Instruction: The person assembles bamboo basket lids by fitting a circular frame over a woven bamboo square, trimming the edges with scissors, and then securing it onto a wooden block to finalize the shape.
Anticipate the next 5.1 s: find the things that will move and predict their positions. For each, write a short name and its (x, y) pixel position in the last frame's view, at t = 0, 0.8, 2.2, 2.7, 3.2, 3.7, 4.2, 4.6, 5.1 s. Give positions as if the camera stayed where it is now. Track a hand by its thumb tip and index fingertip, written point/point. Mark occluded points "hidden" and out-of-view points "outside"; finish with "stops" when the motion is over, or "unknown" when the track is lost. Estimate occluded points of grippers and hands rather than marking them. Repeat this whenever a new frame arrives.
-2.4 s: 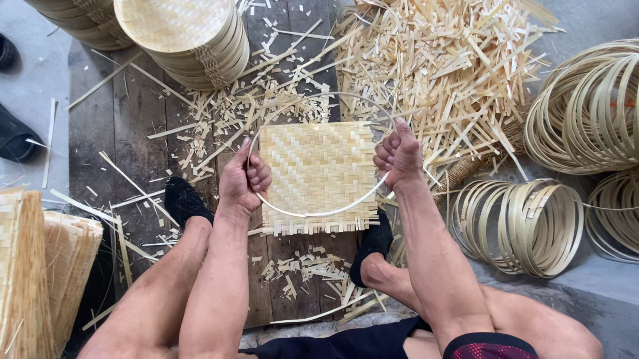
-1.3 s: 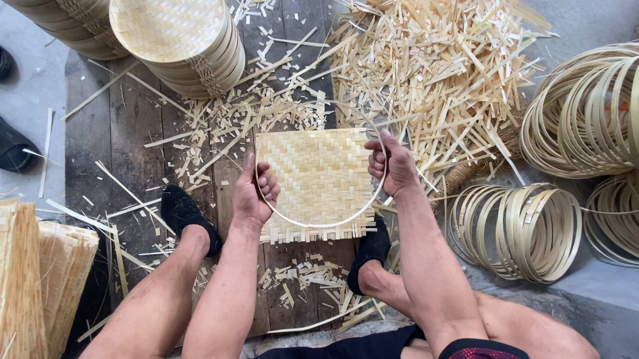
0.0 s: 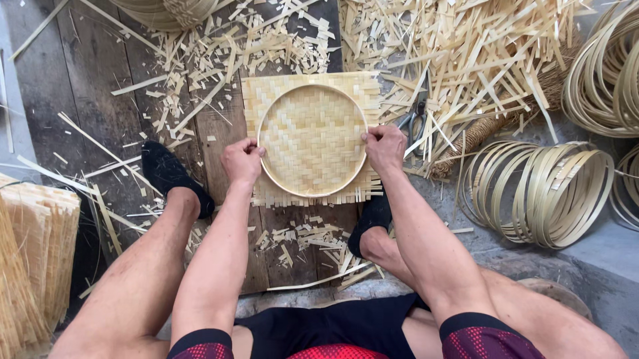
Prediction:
bamboo hoop: (313, 141) (314, 142) (313, 137) (307, 142) (305, 142) (304, 137) (322, 123) (285, 147) (292, 142)
woven bamboo mat: (313, 139) (313, 139) (306, 134) (307, 140) (305, 141) (304, 138) (322, 121) (292, 100) (293, 97)
round wooden mold block: hidden hidden hidden hidden hidden hidden (322, 113) (286, 145) (294, 141)
metal scissors: (414, 115) (414, 115) (414, 115) (414, 115) (414, 115) (414, 115) (414, 115) (414, 115) (394, 138)
left hand: (262, 150)/(257, 142) (264, 150)/(257, 145) (306, 86)/(305, 85) (309, 85)/(305, 94) (293, 85)/(288, 100) (281, 88)/(269, 106) (305, 159)/(308, 149) (283, 173)/(262, 154) (316, 167)/(292, 106)
right hand: (365, 134)/(371, 131) (365, 133)/(370, 131) (305, 122)/(302, 104) (325, 85)/(327, 81) (333, 87)/(336, 108) (363, 77)/(361, 84) (405, 154)/(402, 156) (451, 95)/(466, 84) (386, 163)/(395, 157)

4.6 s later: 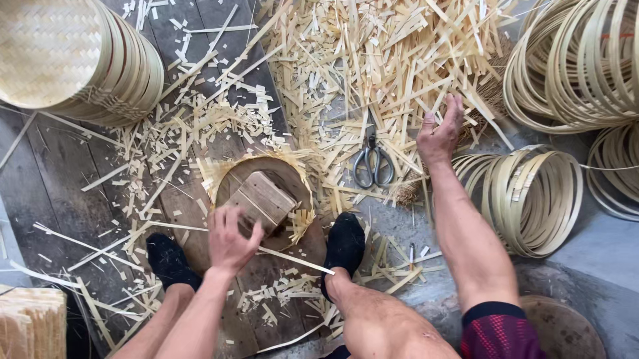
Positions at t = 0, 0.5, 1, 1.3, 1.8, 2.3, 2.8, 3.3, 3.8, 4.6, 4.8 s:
bamboo hoop: (263, 202) (265, 199) (274, 209) (268, 209) (272, 204) (275, 204) (270, 203) (271, 208) stops
woven bamboo mat: (262, 158) (259, 157) (264, 159) (258, 159) (279, 153) (293, 153) (257, 158) (268, 161) (237, 190) (263, 168) (268, 167)
round wooden mold block: (263, 200) (267, 198) (275, 209) (270, 208) (274, 201) (277, 202) (272, 203) stops
metal scissors: (370, 150) (376, 166) (361, 172) (306, 205) (328, 186) (329, 175) (335, 169) (326, 173) (324, 173) (318, 170) (325, 175)
left hand: (264, 228)/(241, 213) (293, 218)/(257, 167) (297, 235)/(281, 183) (300, 218)/(259, 183) (299, 214)/(252, 175) (296, 225)/(264, 172) (279, 239)/(279, 177) (301, 221)/(249, 180) (289, 239)/(267, 177) (299, 222)/(250, 183) (293, 231)/(253, 180)
right hand: (422, 120)/(436, 106) (375, 191)/(385, 183) (352, 194)/(353, 198) (302, 216)/(313, 225) (336, 199)/(354, 185) (341, 178)/(355, 174) (342, 179)/(357, 173) (335, 182)/(350, 169) (333, 184)/(346, 169) (333, 181)/(344, 167) (342, 179)/(351, 172)

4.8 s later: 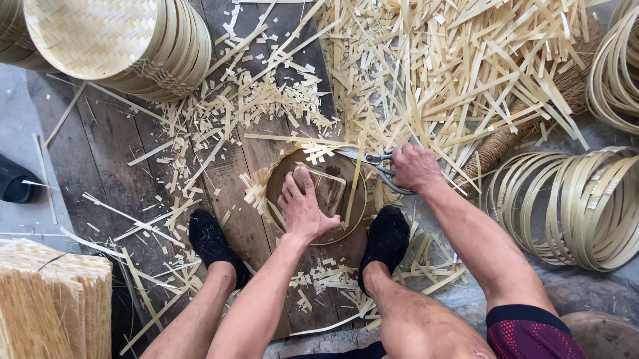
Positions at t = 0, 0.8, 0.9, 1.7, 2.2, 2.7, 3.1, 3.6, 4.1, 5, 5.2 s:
woven bamboo mat: (315, 151) (289, 148) (290, 148) (325, 144) hidden hidden hidden hidden hidden hidden hidden
metal scissors: (375, 161) (376, 161) (368, 154) (372, 158) (362, 159) (361, 162) (424, 127) stops
left hand: (338, 219)/(299, 165) (336, 208)/(294, 167) (344, 201)/(293, 167) (333, 227)/(328, 170) (349, 204)/(310, 167) (339, 223)/(325, 170) (318, 166)/(301, 145) (325, 152)/(321, 150) (274, 195)/(272, 191) (303, 224)/(302, 217) (305, 224)/(304, 218)
right hand: (392, 165)/(402, 157) (394, 166)/(399, 156) (389, 166)/(398, 153) (395, 157)/(399, 152) (374, 167)/(391, 150) (380, 172)/(392, 162) (411, 162)/(436, 146) (358, 182)/(364, 184) (363, 198)/(364, 199) (359, 205)/(356, 209) (357, 205)/(358, 207)

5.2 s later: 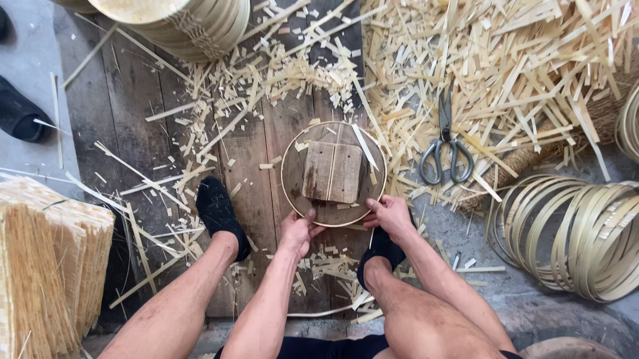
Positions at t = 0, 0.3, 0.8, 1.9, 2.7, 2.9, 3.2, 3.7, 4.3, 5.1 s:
bamboo hoop: (333, 174) (333, 152) (362, 152) (299, 171) (349, 135) (274, 23) outside outside outside outside
woven bamboo mat: hidden hidden (360, 149) (299, 171) (349, 135) (274, 23) outside outside outside outside
round wooden mold block: (332, 173) (340, 158) (366, 173) (364, 190) (361, 204) (354, 188) (352, 188) (352, 185) (344, 179) (297, 159)
left hand: (313, 211)/(312, 206) (305, 194)/(299, 176) (337, 176)/(334, 152) (252, 121)/(258, 121) (326, 192)/(339, 178) (253, 100)/(262, 91) (158, 12)/outside (162, 12)/outside (79, 187)/outside (0, 293)/(8, 293)
right hand: (368, 200)/(367, 203) (370, 179)/(388, 157) (372, 174)/(369, 160) (400, 185)/(386, 194) (410, 201)/(404, 193) (412, 201)/(405, 194) (412, 199)/(405, 193) (411, 196)/(405, 191) (386, 190)/(380, 195) (365, 193)/(354, 195)

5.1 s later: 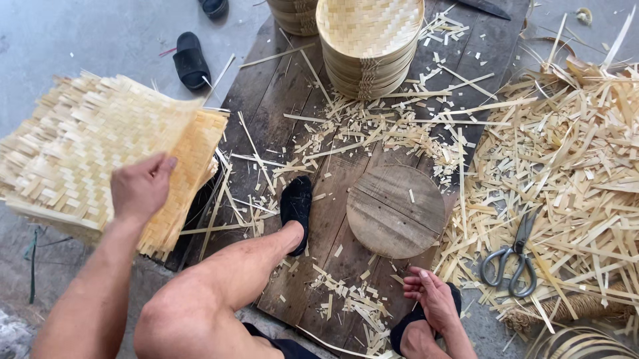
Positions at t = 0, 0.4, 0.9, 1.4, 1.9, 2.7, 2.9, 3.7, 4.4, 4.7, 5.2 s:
woven bamboo mat: (120, 145) (74, 29) (128, 147) (142, 145) (106, 95) (418, 218) (408, 223) (423, 218) (424, 215) (434, 214) (448, 215)
left hand: (165, 157)/(163, 161) (33, 91)/(42, 84) (168, 177)/(161, 175) (189, 198)/(162, 164) (69, 123)/(75, 127) (366, 192)/(365, 187) (360, 208)/(355, 201) (388, 245)/(400, 215) (388, 263)/(412, 244) (394, 267)/(420, 243) (411, 266)/(435, 239)
right hand: (425, 272)/(411, 269) (426, 269)/(412, 265) (428, 269)/(415, 264) (430, 271)/(417, 266) (431, 271)/(418, 267) (450, 247)/(453, 253) (445, 249)/(448, 248) (453, 250)/(456, 249) (464, 257)/(469, 258) outside outside

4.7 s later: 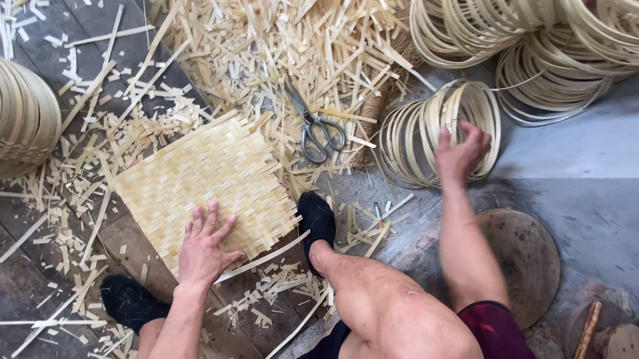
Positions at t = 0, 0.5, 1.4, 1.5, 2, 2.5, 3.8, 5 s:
woven bamboo mat: (208, 194) (215, 183) stops
bamboo hoop: (469, 130) (472, 125) (502, 87) (499, 87) (553, 82) (335, 85) (220, 200) (256, 239)
left hand: (244, 255)/(236, 217) (251, 239)/(239, 200) (321, 149)/(281, 108) (359, 135)/(313, 90) (358, 145)/(343, 102) (229, 138)/(253, 121) (111, 211)/(143, 213) (142, 202)/(199, 231)
right hand: (438, 134)/(457, 128) (456, 134)/(462, 130) (493, 124)/(497, 115) (495, 136)/(501, 127) (515, 137)/(522, 129) (363, 180)/(353, 177) (253, 110)/(278, 138) (184, 232)/(189, 217)

